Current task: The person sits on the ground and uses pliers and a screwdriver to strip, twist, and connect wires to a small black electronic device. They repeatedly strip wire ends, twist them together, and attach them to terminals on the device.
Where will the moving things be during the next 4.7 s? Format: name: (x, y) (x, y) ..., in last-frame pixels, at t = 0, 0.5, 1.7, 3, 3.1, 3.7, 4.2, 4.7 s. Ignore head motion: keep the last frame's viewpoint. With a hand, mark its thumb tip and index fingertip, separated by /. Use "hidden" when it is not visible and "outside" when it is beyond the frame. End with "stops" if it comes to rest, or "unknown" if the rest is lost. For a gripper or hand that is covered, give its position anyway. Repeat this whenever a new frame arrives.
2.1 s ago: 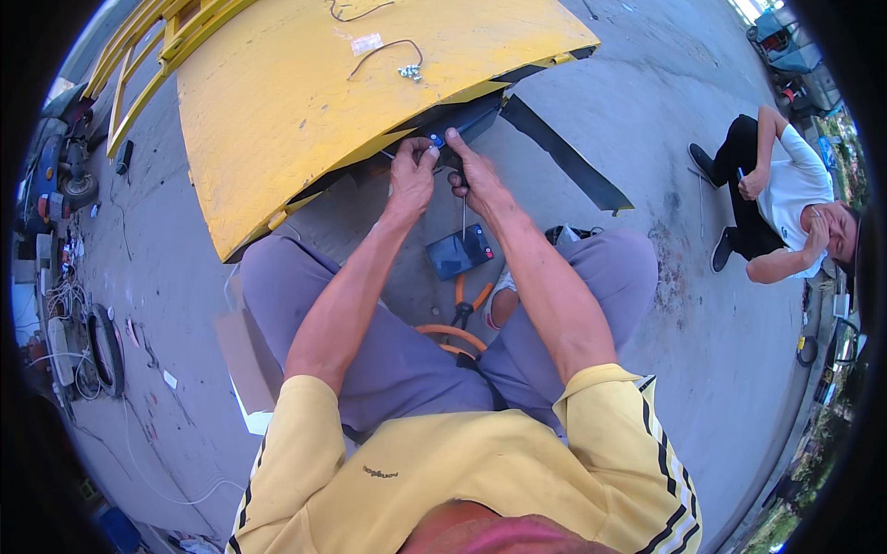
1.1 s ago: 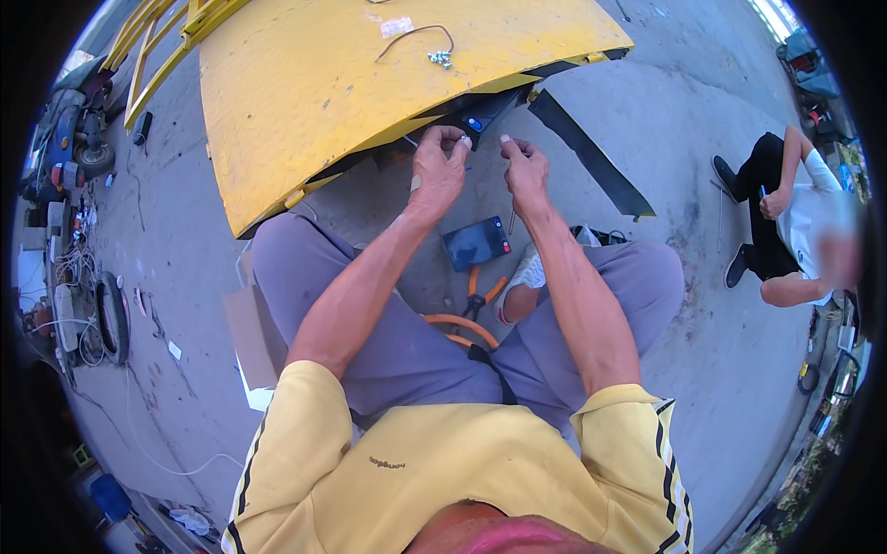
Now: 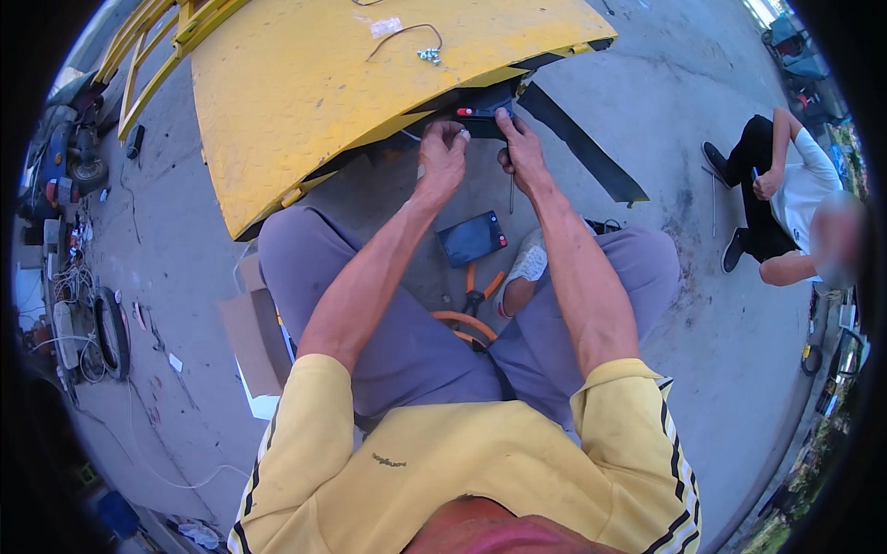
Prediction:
black-handled screwdriver: (510, 180) (499, 144) (507, 157) (522, 167) (521, 166) (534, 92) (509, 76) (491, 79)
blue wire: (412, 136) (465, 147) (473, 157) (466, 148) (466, 149) (470, 136) stops
left hand: (463, 135)/(458, 131) (467, 121)/(462, 119) (466, 120)/(463, 113) (467, 130)/(462, 112) (468, 130)/(464, 115) (470, 117)/(464, 108) stops
right hand: (501, 110)/(500, 114) (479, 137)/(483, 130) (475, 124)/(476, 126) (477, 125)/(486, 135) (477, 124)/(487, 135) (520, 66)/(521, 61) (502, 71)/(508, 47) (483, 76)/(482, 51)

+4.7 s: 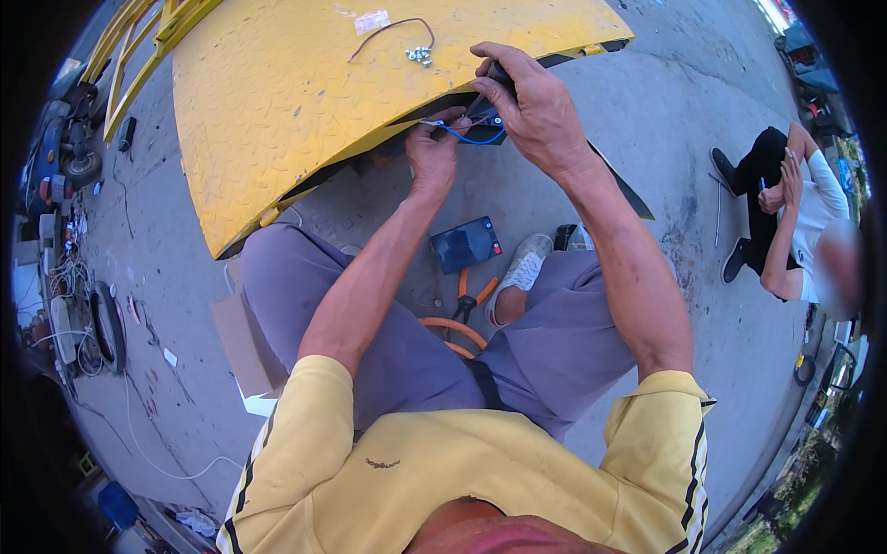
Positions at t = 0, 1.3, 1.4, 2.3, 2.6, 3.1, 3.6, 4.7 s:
black battery with red and blue terminals: (482, 125) (453, 124) (471, 121) (461, 125) (451, 126) (448, 126) (451, 125) (464, 129)
black-handled screwdriver: (489, 86) (466, 80) (481, 81) (467, 85) (470, 85) (469, 91) stops
blue wire: (464, 138) (457, 136) (470, 136) (445, 125) (460, 128) (466, 128) (470, 130) (473, 137)
left hand: (467, 122)/(460, 110) (472, 120)/(459, 110) (476, 119)/(461, 110) (474, 112)/(451, 104) (483, 107)/(457, 101) (485, 110)/(462, 108) (486, 113)/(462, 109) (479, 121)/(461, 113)
right hand: (480, 83)/(480, 53) (457, 91)/(448, 45) (462, 92)/(454, 46) (444, 96)/(447, 42) (463, 96)/(449, 46) (458, 101)/(444, 53) (474, 91)/(450, 52) (471, 93)/(456, 55)

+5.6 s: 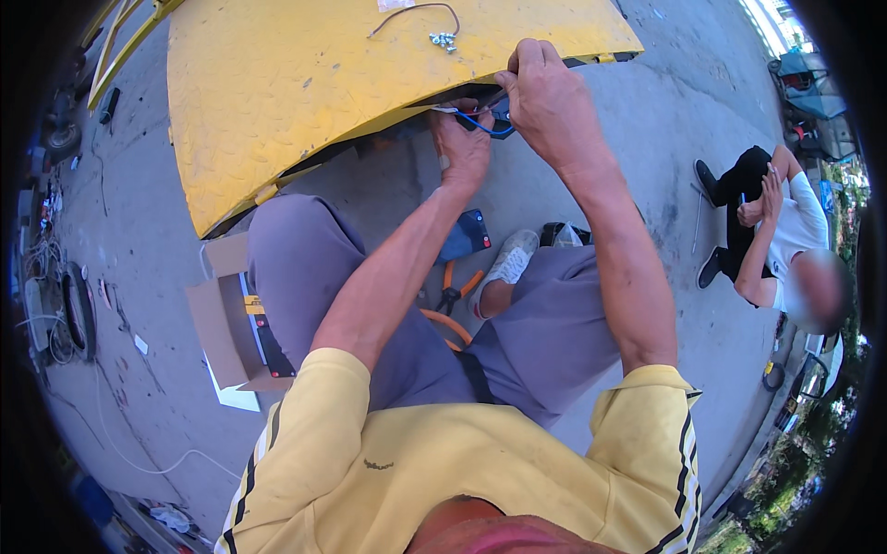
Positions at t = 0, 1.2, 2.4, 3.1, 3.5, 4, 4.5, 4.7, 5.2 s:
black battery with red and blue terminals: (491, 119) (494, 119) (487, 115) (478, 116) (480, 117) (481, 117) (493, 117) (489, 108) (514, 114)
black-handled screwdriver: (500, 94) (504, 90) (488, 86) (477, 85) (486, 93) (475, 91) (489, 88) (543, 87) (627, 107)
blue wire: (480, 127) (490, 126) (477, 134) (462, 132) (462, 132) (462, 132) (462, 133) (446, 127) (417, 135)
left hand: (490, 113)/(469, 104) (494, 114)/(476, 106) (486, 118)/(462, 97) (484, 113)/(463, 92) (489, 118)/(470, 98) (489, 115)/(467, 96) (493, 120)/(467, 97) (507, 139)/(448, 97) (497, 133)/(435, 96)
right hand: (505, 78)/(516, 62) (509, 86)/(517, 74) (496, 87)/(510, 81) (497, 98)/(505, 93) (504, 97)/(513, 92) (500, 94)/(503, 95) (507, 83)/(510, 75) (551, 90)/(570, 94) (635, 90)/(611, 89)

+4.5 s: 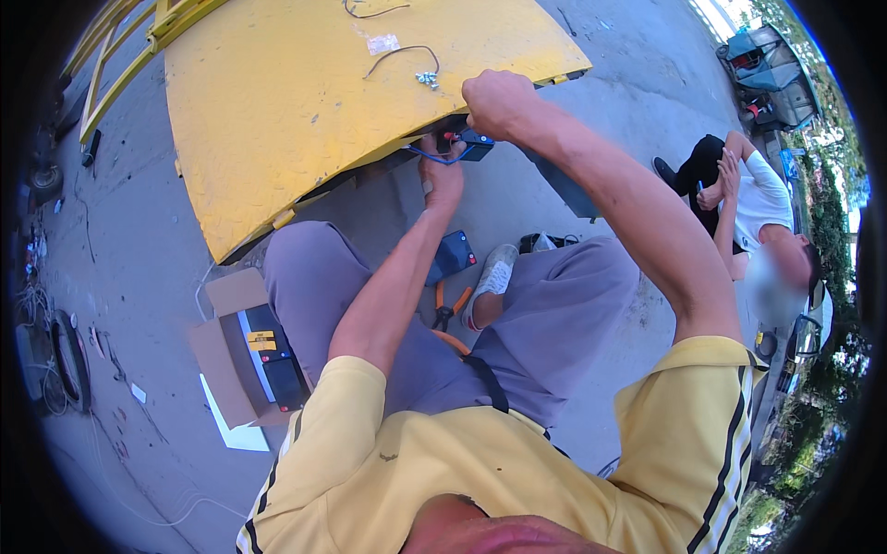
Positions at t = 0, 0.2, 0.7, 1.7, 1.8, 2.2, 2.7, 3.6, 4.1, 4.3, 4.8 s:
black battery with red and blue terminals: (470, 141) (463, 133) (450, 134) (453, 132) (455, 135) (456, 130) (441, 120) (458, 127) stops
black-handled screwdriver: (466, 116) (511, 111) (582, 119) (576, 119) (576, 119) (597, 121) (589, 122) (462, 162) (468, 229) (461, 234) (471, 227)
blue wire: (439, 159) (426, 155) (401, 163) (383, 171) (384, 171) (384, 163) (380, 153) (365, 185) (385, 181) (377, 180) (387, 175)
left hand: (466, 145)/(441, 126) (480, 160)/(426, 127) (470, 156)/(414, 127) (451, 167)/(415, 119) (455, 175)/(412, 120) (446, 161)/(411, 113) (434, 146)/(402, 112) (374, 189)/(354, 170) (400, 206)/(399, 200) (388, 209)/(387, 203) (402, 210)/(408, 204)
right hand: (481, 110)/(482, 103) (519, 113)/(534, 114) (587, 105)/(567, 106) (584, 95)/(569, 110) (584, 94)/(570, 111) (609, 100)/(591, 119) (599, 99)/(583, 114) (484, 179)/(475, 173) (485, 239)/(479, 234) (472, 248)/(471, 240) (477, 243)/(476, 237)

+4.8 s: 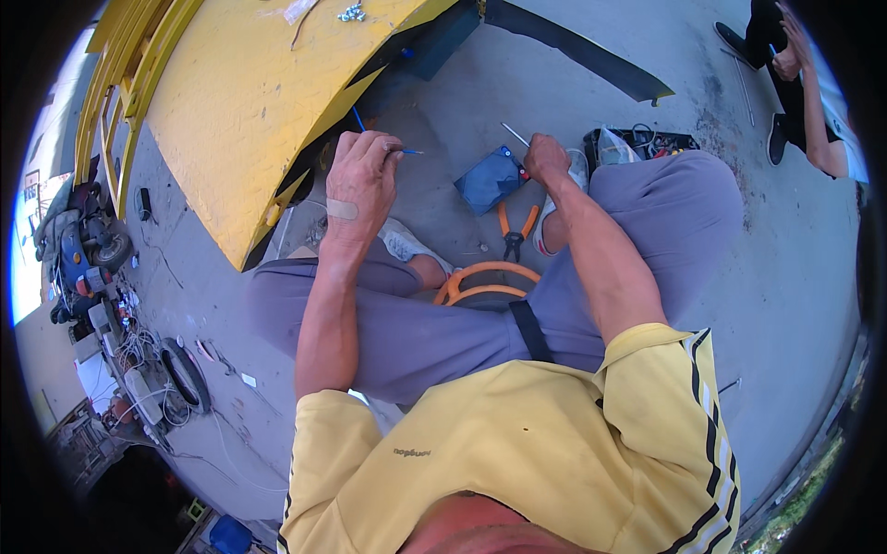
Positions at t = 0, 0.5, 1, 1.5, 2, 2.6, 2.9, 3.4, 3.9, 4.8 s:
blue wire: (363, 127) (395, 132) (380, 112) (363, 108) hidden hidden hidden hidden hidden hidden
clear plastic bag of colorful parts: hidden hidden hidden (745, 254) (612, 179) (604, 192) (604, 194) (604, 194) (604, 194) (676, 169)
crumpled whitish plastic bag: (615, 148) (615, 148) (615, 148) (615, 148) (615, 148) (615, 148) (681, 194) (666, 194) stops
left hand: (396, 155)/(398, 147) (399, 139)/(400, 133) (362, 121)/(360, 114) (361, 118)/(355, 120) (370, 106)/(370, 98) (368, 103)/(365, 99) (370, 103)/(366, 99) (374, 103)/(369, 97) (363, 103)/(357, 97) (353, 111)/(350, 107)
right hand: (534, 157)/(533, 150) (422, 122)/(427, 143) (423, 114)/(439, 113) (678, 180)/(713, 173) (619, 207)/(654, 195) (637, 213)/(657, 214) (660, 193)/(686, 201) (648, 211)/(656, 198) (674, 219)/(703, 222) (666, 211)/(696, 197)

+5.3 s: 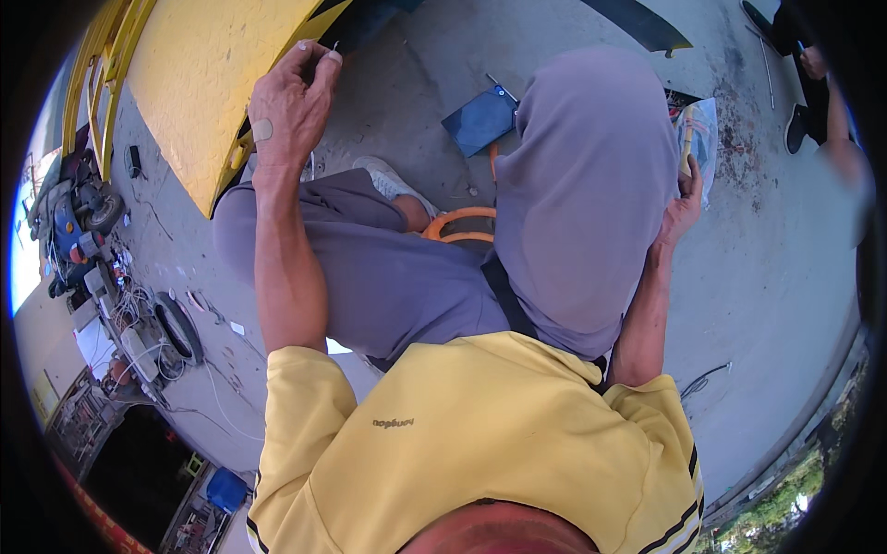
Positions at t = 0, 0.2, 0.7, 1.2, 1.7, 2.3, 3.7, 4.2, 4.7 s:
blue wire: (334, 48) (336, 41) (350, 57) (317, 59) (382, 25) (407, 18) (334, 41) stops
orange-handled wire stripper pliers: (493, 162) (493, 162) (505, 159) (511, 176) (477, 182) (510, 27) (417, 71) (439, 57) (422, 63)
clear plastic bag of colorful parts: (696, 145) (697, 140) (699, 126) stops
left hand: (331, 55)/(328, 62) (334, 48)/(325, 55) (346, 58)/(342, 52) (354, 74)/(350, 68) (376, 35)/(370, 36) (394, 23)/(390, 22) (382, 62)/(383, 65) (379, 51)/(380, 44) (379, 52)/(384, 42)
right hand: (666, 168)/(686, 158) (767, 189)/(781, 182) (498, 185)/(491, 173) (516, 186)/(516, 176) (492, 184)/(492, 179) (498, 23)/(470, 12) (405, 96)/(432, 65) (427, 85)/(455, 43) (429, 92)/(444, 45)

